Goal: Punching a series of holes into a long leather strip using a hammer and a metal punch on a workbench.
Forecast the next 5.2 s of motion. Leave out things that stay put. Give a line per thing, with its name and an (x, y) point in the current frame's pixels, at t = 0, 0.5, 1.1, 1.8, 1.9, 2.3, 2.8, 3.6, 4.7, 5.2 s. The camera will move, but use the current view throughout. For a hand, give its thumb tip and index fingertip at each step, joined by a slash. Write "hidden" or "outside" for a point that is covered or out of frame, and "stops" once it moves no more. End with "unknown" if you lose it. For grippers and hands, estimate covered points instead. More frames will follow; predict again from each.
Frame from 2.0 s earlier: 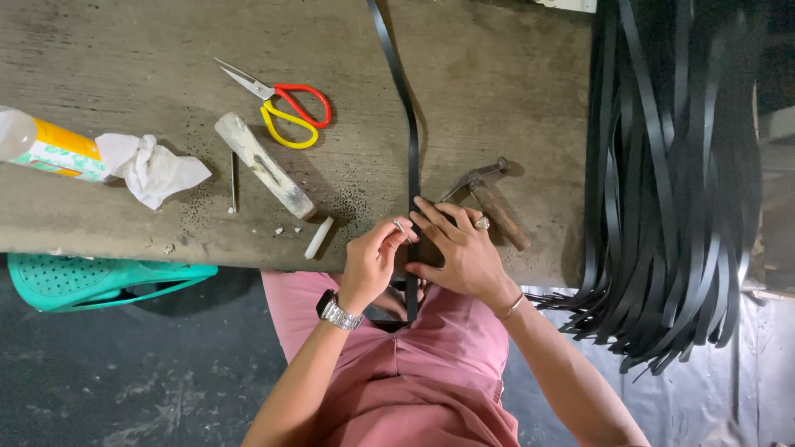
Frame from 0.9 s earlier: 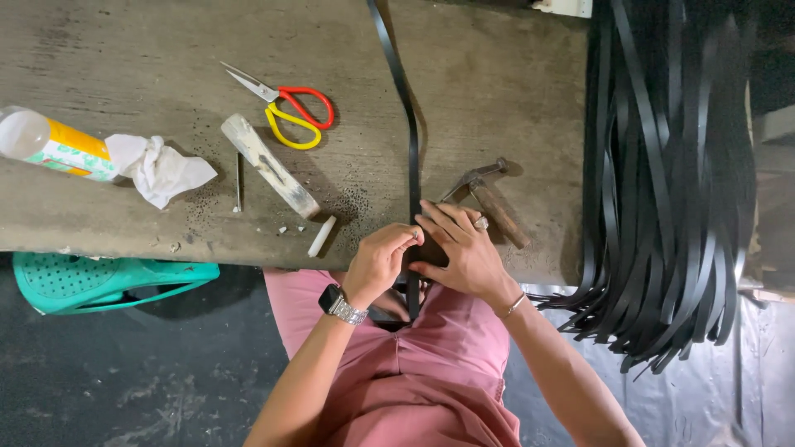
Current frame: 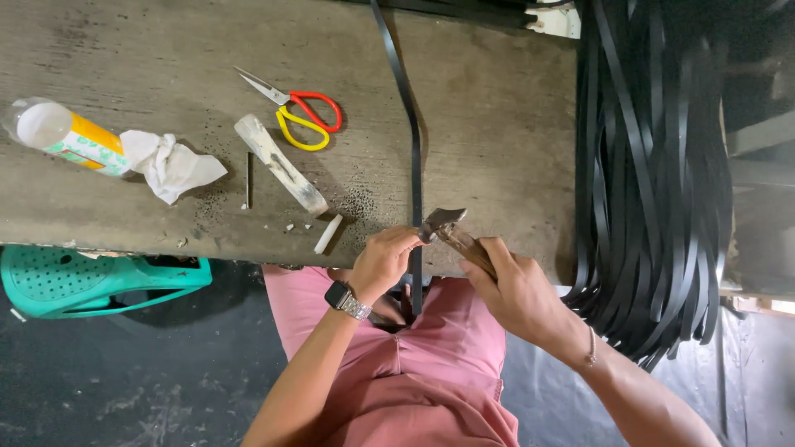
wooden-handled hammer: (462, 241) (483, 221) (508, 189) (508, 189) (508, 189) (508, 189) (508, 189) (508, 189) (494, 245) (507, 199)
thin silver metal punch: (421, 236) (425, 236) (422, 234) (397, 215) (396, 216) (397, 218) (405, 221) (415, 226) (419, 230) (420, 233)
left hand: (415, 239)/(424, 245) (415, 238)/(426, 243) (421, 235)/(423, 240) (396, 212)/(406, 216) (396, 213)/(406, 218) (399, 216)/(407, 219) (408, 219)/(416, 222) (414, 226)/(421, 233) (412, 232)/(423, 235) (409, 233)/(423, 238)
right hand: (467, 268)/(480, 257) (484, 243)/(496, 246) (412, 260)/(414, 219) (408, 265)/(415, 220) (406, 265)/(414, 221) (405, 266)/(411, 224) (405, 266)/(414, 223) (409, 268)/(416, 225) (493, 265)/(508, 276) (500, 210)/(518, 202)

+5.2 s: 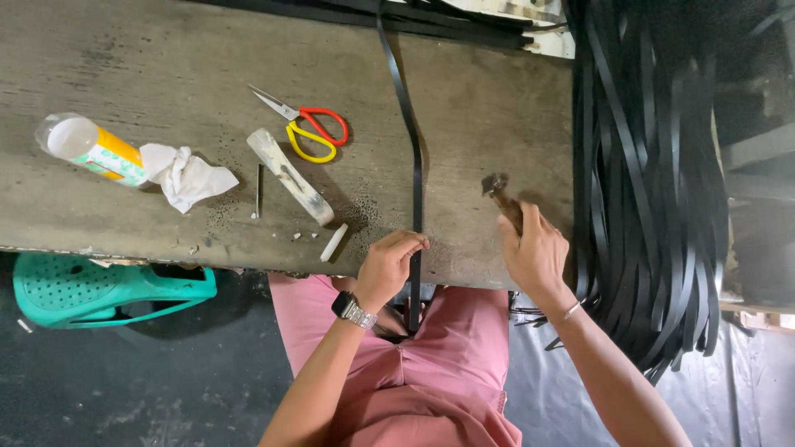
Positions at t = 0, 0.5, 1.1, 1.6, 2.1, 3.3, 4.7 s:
wooden-handled hammer: (508, 209) (513, 200) (513, 200) (513, 200) (513, 200) (487, 216) (509, 194)
thin silver metal punch: (424, 242) (419, 238) (409, 228) (411, 229) (420, 236) (423, 238) (410, 224)
left hand: (413, 242)/(427, 247) (419, 239)/(422, 243) (412, 226)/(415, 234) (413, 227)/(420, 235) (416, 237)/(425, 242) (410, 241)/(424, 246) (413, 224)/(421, 231)
right hand: (501, 220)/(519, 213) (413, 262)/(414, 227) (410, 272)/(419, 228) (409, 272)/(419, 229) (493, 223)/(516, 197) (487, 236)/(501, 246) (409, 270)/(421, 228)

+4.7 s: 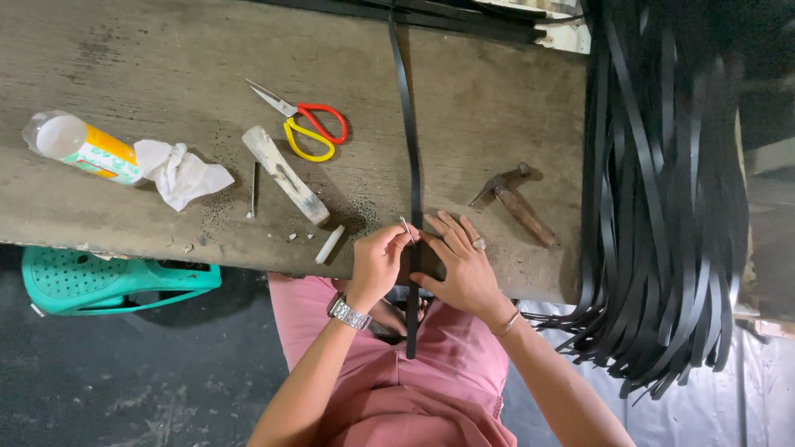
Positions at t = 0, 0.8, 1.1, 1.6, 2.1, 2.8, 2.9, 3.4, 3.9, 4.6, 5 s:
wooden-handled hammer: (512, 201) (511, 200) (505, 206) (490, 259) (519, 205) (513, 200) (513, 200) (513, 200) (513, 200) (504, 204) (457, 247)
thin silver metal punch: (407, 230) (418, 237) (422, 241) (422, 241) (422, 242) (385, 215) (394, 220) (406, 228) (414, 235) (418, 236) (420, 241)
left hand: (411, 230)/(419, 237) (415, 240)/(423, 245) (410, 244)/(423, 248) (408, 244)/(426, 245) (410, 243)/(425, 246) (384, 219)/(395, 217) (395, 221)/(404, 221) (409, 228)/(417, 238) (409, 237)/(421, 246) stops
right hand: (406, 277)/(420, 234) (506, 220)/(527, 206) (501, 224)/(513, 230) (480, 274)/(500, 280) (515, 223)/(529, 204) (411, 269)/(417, 241) (410, 273)/(420, 239) (406, 274)/(420, 237) (408, 275)/(424, 238) (500, 221)/(516, 216) (467, 271)/(481, 275)

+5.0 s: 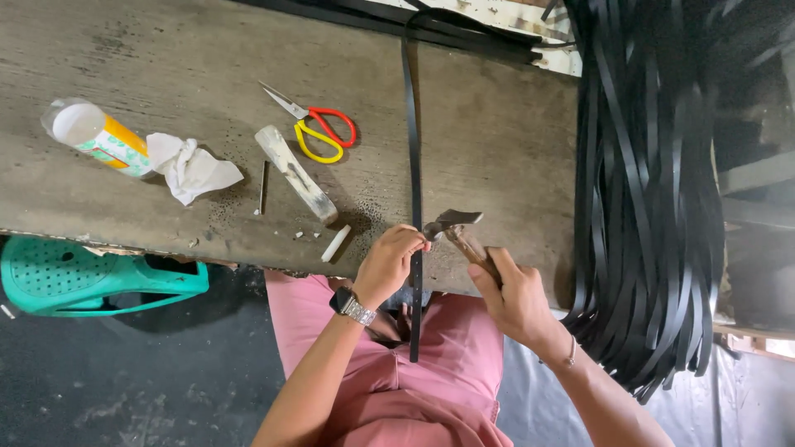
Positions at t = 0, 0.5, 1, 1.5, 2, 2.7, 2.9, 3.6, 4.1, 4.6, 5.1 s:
wooden-handled hammer: (466, 245) (462, 234) (502, 212) (508, 218) stops
thin silver metal punch: (425, 242) (425, 242) (426, 240) (388, 211) (414, 311) (397, 289) (395, 291) (418, 310) (389, 279) (411, 225) (413, 225)
long black leather strip: (415, 171) (415, 171) (415, 171) (416, 173) (417, 176) (416, 194) (414, 192) (415, 198) stops
left hand: (415, 241)/(423, 249) (410, 241)/(418, 253) (415, 239)/(423, 244) (392, 215)/(401, 228) (410, 320)/(414, 339) (391, 302)/(399, 321) (390, 303)/(398, 322) (412, 320)/(413, 337) (391, 286)/(395, 283) (410, 230)/(414, 224) (416, 227)/(420, 225)
right hand: (473, 269)/(486, 274) (473, 259)/(486, 273) (504, 235)/(512, 215) (415, 260)/(422, 235) (421, 262)/(415, 247) (410, 317)/(405, 281) (407, 293)/(415, 265) (416, 271)/(414, 238) (410, 276)/(424, 235) stops

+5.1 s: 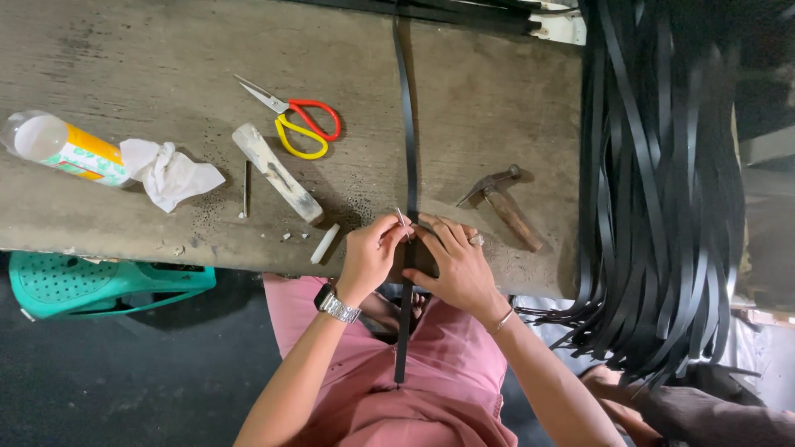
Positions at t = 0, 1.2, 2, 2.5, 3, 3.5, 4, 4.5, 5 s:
wooden-handled hammer: (502, 205) (502, 205) (502, 205) (502, 205) (502, 205) (502, 205) (498, 213) (475, 236) (455, 246)
thin silver metal punch: (402, 222) (413, 230) stops
left hand: (406, 225)/(410, 223) (411, 237)/(414, 241) (406, 240)/(418, 236) (404, 239)/(419, 234) (405, 240)/(418, 236) (411, 241)/(416, 240) stops
right hand: (406, 271)/(414, 227) (437, 236)/(517, 171) (419, 235)/(486, 171) (423, 223)/(499, 155) (430, 242)/(479, 185) (472, 205)/(485, 177) (497, 236)/(518, 231) (485, 264)/(475, 287) (460, 276)/(481, 295)

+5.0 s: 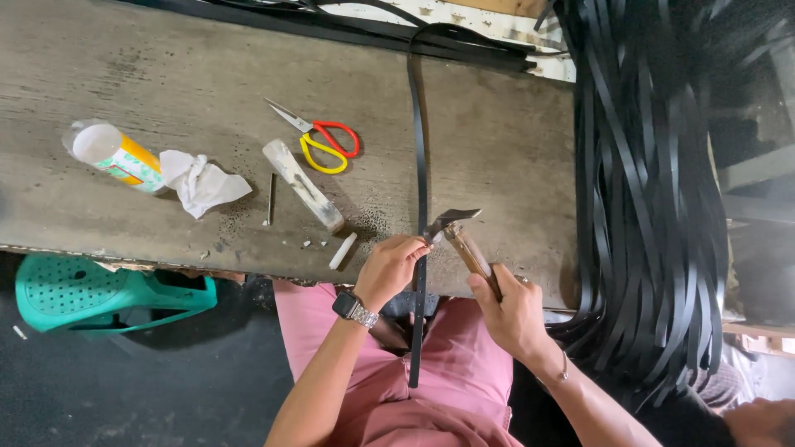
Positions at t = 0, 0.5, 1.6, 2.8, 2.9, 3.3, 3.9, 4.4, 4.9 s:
wooden-handled hammer: (467, 250) (474, 248) (510, 216) (504, 213) (506, 213) (477, 241) (482, 232) (508, 211) (508, 211)
thin silver metal punch: (427, 243) (428, 243) (413, 226) (427, 233) (426, 233) (429, 237) (430, 236) (428, 235) (411, 224)
left hand: (426, 248)/(425, 250) (427, 247)/(430, 247) (413, 228)/(417, 228) (428, 237)/(429, 240) (428, 237)/(429, 239) (425, 241)/(429, 241) (421, 241)/(431, 240) (421, 240)/(431, 240) (412, 226)/(417, 229)
right hand: (472, 278)/(490, 297) (480, 277)/(504, 299) (416, 271)/(426, 234) (501, 233)/(518, 220) (502, 230)/(520, 220) (476, 262)/(487, 263) (484, 251)/(495, 261) (445, 245)/(443, 223) (414, 270)/(424, 235)

